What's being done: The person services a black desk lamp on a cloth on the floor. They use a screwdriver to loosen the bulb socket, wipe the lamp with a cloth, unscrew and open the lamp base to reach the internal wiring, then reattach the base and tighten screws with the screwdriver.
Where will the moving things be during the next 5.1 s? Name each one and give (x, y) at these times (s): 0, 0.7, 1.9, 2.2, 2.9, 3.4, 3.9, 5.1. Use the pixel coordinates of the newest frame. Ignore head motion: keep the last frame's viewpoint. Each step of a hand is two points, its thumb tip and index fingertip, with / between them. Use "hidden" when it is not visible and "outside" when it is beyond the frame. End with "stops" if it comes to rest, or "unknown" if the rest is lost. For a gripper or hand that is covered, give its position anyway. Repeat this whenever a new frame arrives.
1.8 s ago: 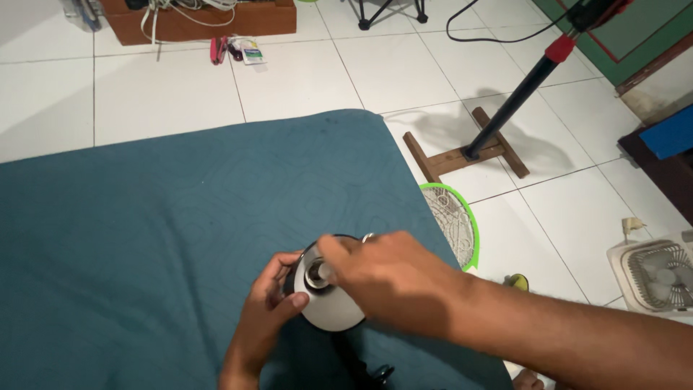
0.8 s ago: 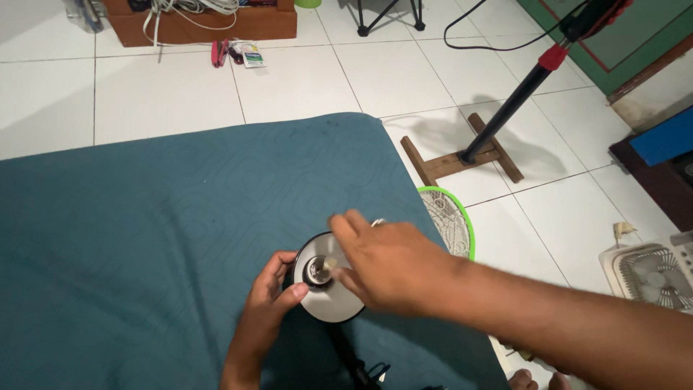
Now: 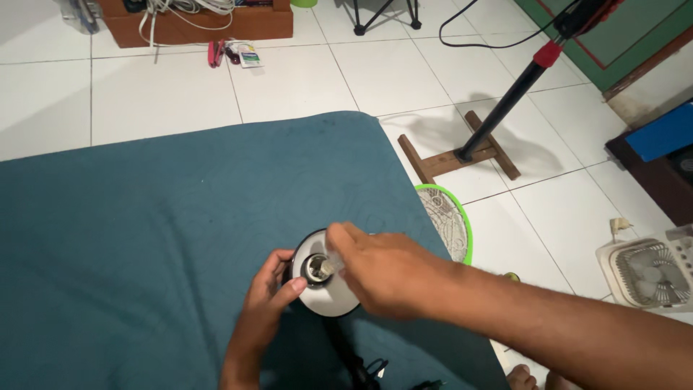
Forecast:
black desk lamp: (330, 301) (333, 301) (339, 314) (341, 319) (347, 317) (339, 319) (339, 317) (343, 313)
yellow screwdriver with clear handle: (330, 265) (333, 267) (342, 272) (350, 278) (398, 257) (337, 275) (335, 266) (353, 268)
left hand: (302, 279)/(303, 259) (306, 279)/(308, 257) (314, 301)/(311, 263) (313, 312)/(309, 263) (315, 313)/(314, 261) (323, 299)/(316, 261) (327, 296)/(316, 260) (317, 297)/(313, 260)
right hand: (329, 274)/(336, 244) (334, 272)/(339, 241) (350, 287)/(364, 257) (363, 300)/(376, 263) (405, 258)/(425, 245) (335, 296)/(341, 271) (329, 285)/(341, 259) (365, 270)/(366, 259)

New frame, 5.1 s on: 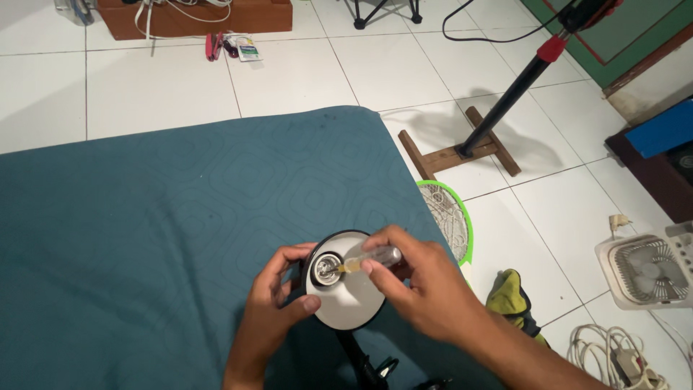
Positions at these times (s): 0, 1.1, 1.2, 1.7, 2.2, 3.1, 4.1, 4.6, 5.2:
black desk lamp: (344, 310) (339, 303) (337, 306) (343, 329) (343, 337) (292, 308) (300, 286) (314, 245) (295, 279)
yellow screwdriver with clear handle: (354, 264) (340, 272) (333, 278) (333, 306) (351, 302) (383, 295) stops
grey and yellow cloth: (511, 303) (511, 303) (511, 303) (511, 303) (511, 303) (511, 303) (352, 268) outside (335, 324)
left hand: (318, 294)/(314, 257) (289, 267)/(309, 249) (276, 247)/(301, 248) (299, 252)/(304, 273) (307, 256)/(302, 278) (249, 255)/(273, 275) (269, 234)/(279, 242) (263, 236)/(276, 237) (265, 241)/(279, 241)
right hand: (367, 266)/(368, 256) (346, 280)/(352, 260) (343, 280)/(348, 262) (361, 312)/(362, 293) (368, 328)/(346, 312) (391, 278)/(392, 257) (335, 289)/(317, 272) (331, 305)/(318, 298) (322, 357)/(317, 345)

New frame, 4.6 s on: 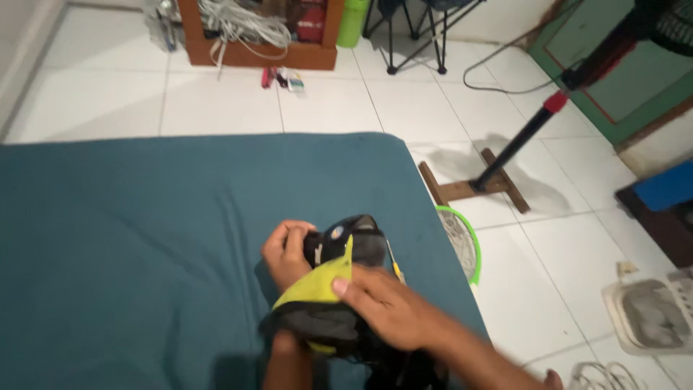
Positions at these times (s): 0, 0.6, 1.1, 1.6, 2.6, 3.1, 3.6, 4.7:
black desk lamp: (338, 243) (319, 270) (344, 256) (366, 347) (380, 320) (373, 301) (349, 249) (294, 225)
grey and yellow cloth: (323, 305) (355, 284) (343, 302) (371, 293) (410, 348) (385, 350) (468, 297) (343, 322)
left hand: (296, 229)/(307, 232) (298, 233)/(310, 234) (302, 231)/(311, 235) (344, 233)/(352, 235) (332, 235)/(340, 244) (329, 229)/(339, 232) (300, 210)/(300, 206) (271, 218)/(251, 209)
right hand: (352, 285)/(340, 282) (339, 333)/(333, 326) (359, 321)/(347, 313) (393, 279)/(377, 249) (386, 266)/(359, 276) (403, 269)/(357, 278) (508, 252)/(479, 240) outside/(365, 368)

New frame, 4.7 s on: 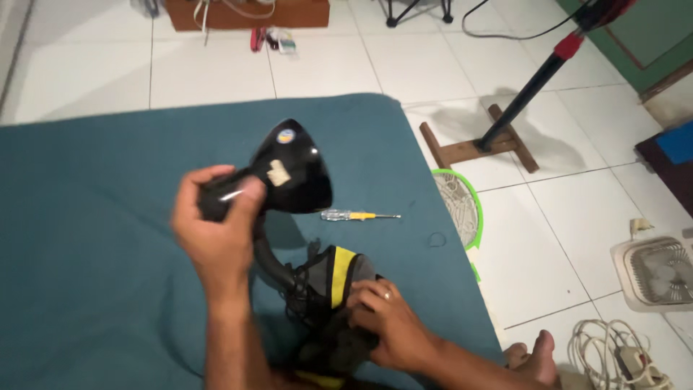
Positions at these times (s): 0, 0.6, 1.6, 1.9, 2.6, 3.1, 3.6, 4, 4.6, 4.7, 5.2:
black desk lamp: (277, 195) (252, 234) (208, 242) (258, 246) (319, 308) (317, 309) (280, 256) (267, 265) (211, 248) (244, 243) (261, 238)
yellow screwdriver with clear handle: (360, 216) (360, 216) (360, 216) (360, 216) (360, 216) (360, 216) (360, 216) (360, 216) (360, 216) (396, 217) (417, 198)
grey and yellow cloth: (338, 287) (394, 311) (353, 317) (337, 299) (510, 280) (401, 348) (436, 275) (439, 263) (203, 153) (217, 181) (217, 181)
left hand: (252, 190)/(232, 182) (266, 222)/(273, 229) (309, 244)/(300, 208) (318, 278)/(311, 190) (386, 314)/(328, 218) (381, 287)/(305, 213) (291, 201)/(336, 184) (292, 224)/(326, 191) (234, 198)/(283, 171) (244, 193)/(306, 173) (288, 234)/(350, 218)
right hand: (370, 352)/(360, 329) (403, 321)/(399, 296) (347, 308)/(348, 258) (336, 328)/(332, 287) (470, 253)/(449, 210) (407, 296)/(405, 255) (391, 253)/(399, 228) (418, 317)/(387, 249) (271, 191)/(266, 184) (319, 229)/(309, 203) (485, 206)/(487, 181)

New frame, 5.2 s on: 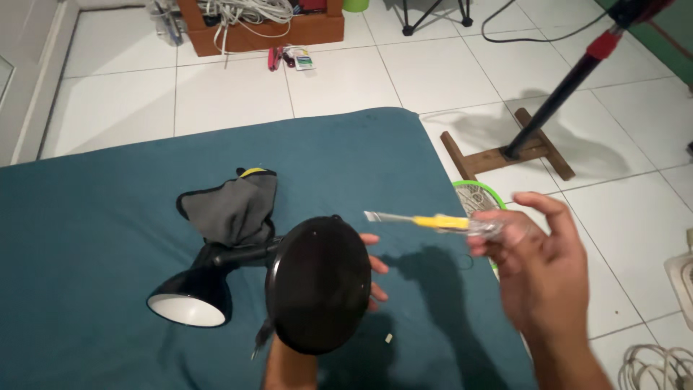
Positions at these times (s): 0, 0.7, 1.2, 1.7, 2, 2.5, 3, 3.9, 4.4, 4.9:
black desk lamp: (276, 265) (292, 269) (291, 266) (283, 265) (288, 263) (291, 256) stops
yellow screwdriver with clear handle: (437, 222) (405, 253) (390, 240) (392, 235) (389, 229) (393, 221) (406, 211) (411, 284) (404, 290) (398, 284)
left hand: (304, 262)/(368, 242) (320, 259)/(371, 251) (325, 240)/(377, 245) (321, 233)/(372, 233) (316, 237)/(368, 229) (289, 234)/(352, 227) (266, 238)/(338, 219) (320, 241)/(340, 222) stops
right hand: (514, 231)/(516, 202) (447, 249)/(442, 239) (405, 257)/(390, 238) (396, 220)/(395, 164) (394, 225)/(383, 174) (413, 211)/(409, 185) (389, 211)/(396, 178) (437, 283)/(429, 279) (409, 284)/(405, 277) (419, 271)/(413, 268)

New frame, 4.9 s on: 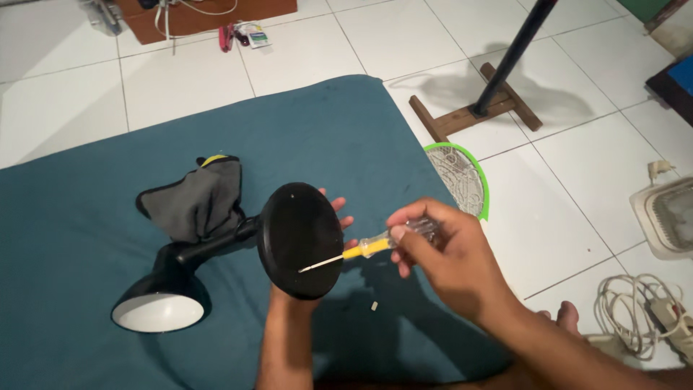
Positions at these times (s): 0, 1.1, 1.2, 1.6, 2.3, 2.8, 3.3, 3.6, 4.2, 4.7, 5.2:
black desk lamp: (264, 238) (219, 244) (219, 244) (230, 239) (231, 240) (212, 249) (212, 249) (210, 255) (220, 255) (207, 256) (196, 259)
yellow screwdriver with clear handle: (370, 248) (305, 241) (313, 241) (325, 234) (325, 233) (365, 204) (352, 216) (348, 216) (350, 219) (343, 210) (335, 210)
left hand: (298, 220)/(317, 193) (246, 222)/(265, 196) (247, 220)/(266, 194) (250, 222)/(272, 195) (251, 219)/(272, 193) (241, 220)/(268, 194) (244, 218)/(270, 196) (248, 223)/(273, 199) (247, 225)/(278, 202) (233, 225)/(272, 200) (229, 224)/(263, 202)
right hand: (396, 235)/(390, 232) (318, 246)/(303, 191) (337, 222)/(327, 187) (339, 218)/(333, 185) (342, 206)/(336, 188) (389, 188)/(387, 188) (374, 202)/(376, 198) (365, 197)/(365, 191) (363, 190)/(357, 166) (359, 199)/(348, 152) (334, 219)/(329, 175)

